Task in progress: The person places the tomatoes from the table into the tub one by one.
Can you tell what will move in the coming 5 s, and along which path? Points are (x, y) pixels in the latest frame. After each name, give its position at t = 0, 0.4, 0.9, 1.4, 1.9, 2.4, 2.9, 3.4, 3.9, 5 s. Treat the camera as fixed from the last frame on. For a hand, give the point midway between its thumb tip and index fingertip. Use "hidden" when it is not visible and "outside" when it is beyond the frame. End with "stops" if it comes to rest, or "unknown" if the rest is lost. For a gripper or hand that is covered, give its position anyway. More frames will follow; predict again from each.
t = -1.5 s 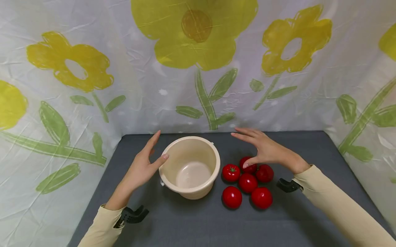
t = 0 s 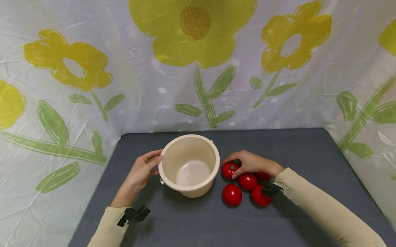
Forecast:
red tomato: (230, 171) (230, 168) (232, 150) (222, 142) (196, 144) (180, 152) (179, 161) (180, 167) (179, 170) (181, 172)
right hand: (223, 169) (223, 167) (225, 149) (216, 140) (190, 141) (172, 148) (170, 158) (171, 163) (171, 166) (172, 168)

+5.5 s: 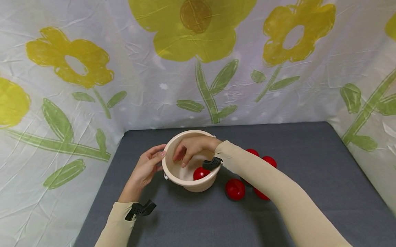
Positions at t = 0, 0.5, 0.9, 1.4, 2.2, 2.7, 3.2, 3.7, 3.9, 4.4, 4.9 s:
red tomato: (252, 152) (252, 152) (252, 152) (252, 152) (252, 152) (251, 156) (246, 143) (235, 131) (229, 130) (206, 136) (187, 143)
right hand: (174, 163) (176, 155) (204, 142) (239, 146) (243, 156) (244, 152) (238, 139) (225, 127) (218, 126) (196, 130) (177, 137)

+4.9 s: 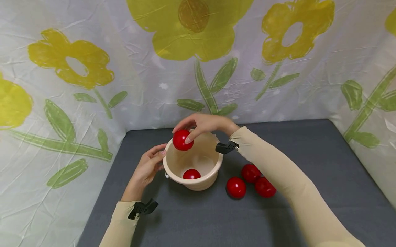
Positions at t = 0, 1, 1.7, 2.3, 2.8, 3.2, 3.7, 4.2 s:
red tomato: (183, 140) (178, 152) (181, 156) (205, 165) stops
right hand: (177, 136) (172, 151) (174, 156) (176, 156) (175, 152) (181, 142) (208, 136) (244, 144)

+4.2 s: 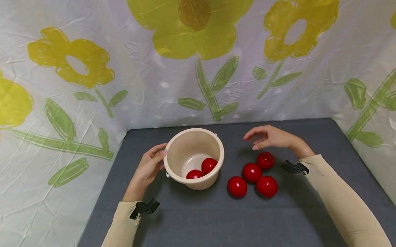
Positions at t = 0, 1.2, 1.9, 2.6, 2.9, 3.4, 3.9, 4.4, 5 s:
red tomato: (265, 161) (265, 161) (265, 148) (254, 140) (243, 137) (221, 131) (199, 134) (180, 143) (180, 151)
right hand: (245, 143) (258, 158) (258, 147) (247, 139) (236, 135) (214, 129) (191, 133) (173, 141) (172, 150)

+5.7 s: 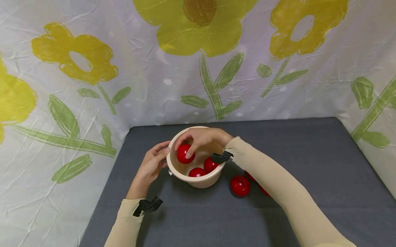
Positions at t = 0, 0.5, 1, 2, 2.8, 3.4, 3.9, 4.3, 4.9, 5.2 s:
beige plastic tub: (198, 158) (198, 158) (198, 158) (198, 158) (198, 158) (198, 158) (197, 156) (198, 156) (201, 152) (201, 150)
red tomato: (186, 154) (186, 162) (194, 157) stops
red tomato: (249, 176) (249, 176) (249, 176) (249, 176) (253, 171) (253, 166) (250, 147) (238, 132) (216, 128) (206, 130)
right hand: (177, 153) (178, 154) (179, 153) (228, 136) (246, 170) (245, 164) (243, 145) (231, 128) (209, 124) (199, 126)

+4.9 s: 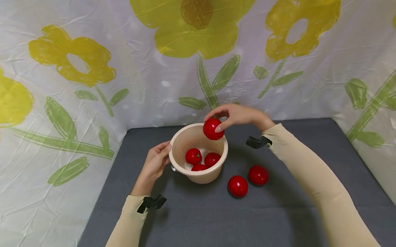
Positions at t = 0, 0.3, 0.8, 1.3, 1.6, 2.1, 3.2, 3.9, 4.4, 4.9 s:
red tomato: (213, 129) (204, 131) (195, 136) (191, 144) (190, 149) (192, 151) (191, 157) stops
red tomato: (258, 176) (258, 176) (258, 176) (258, 176) (258, 176) (258, 176) (258, 176) (258, 176) (259, 175) (257, 163)
right hand: (207, 125) (197, 127) (188, 132) (182, 141) (182, 146) (183, 149) (191, 136) (245, 156) (250, 173) (248, 159)

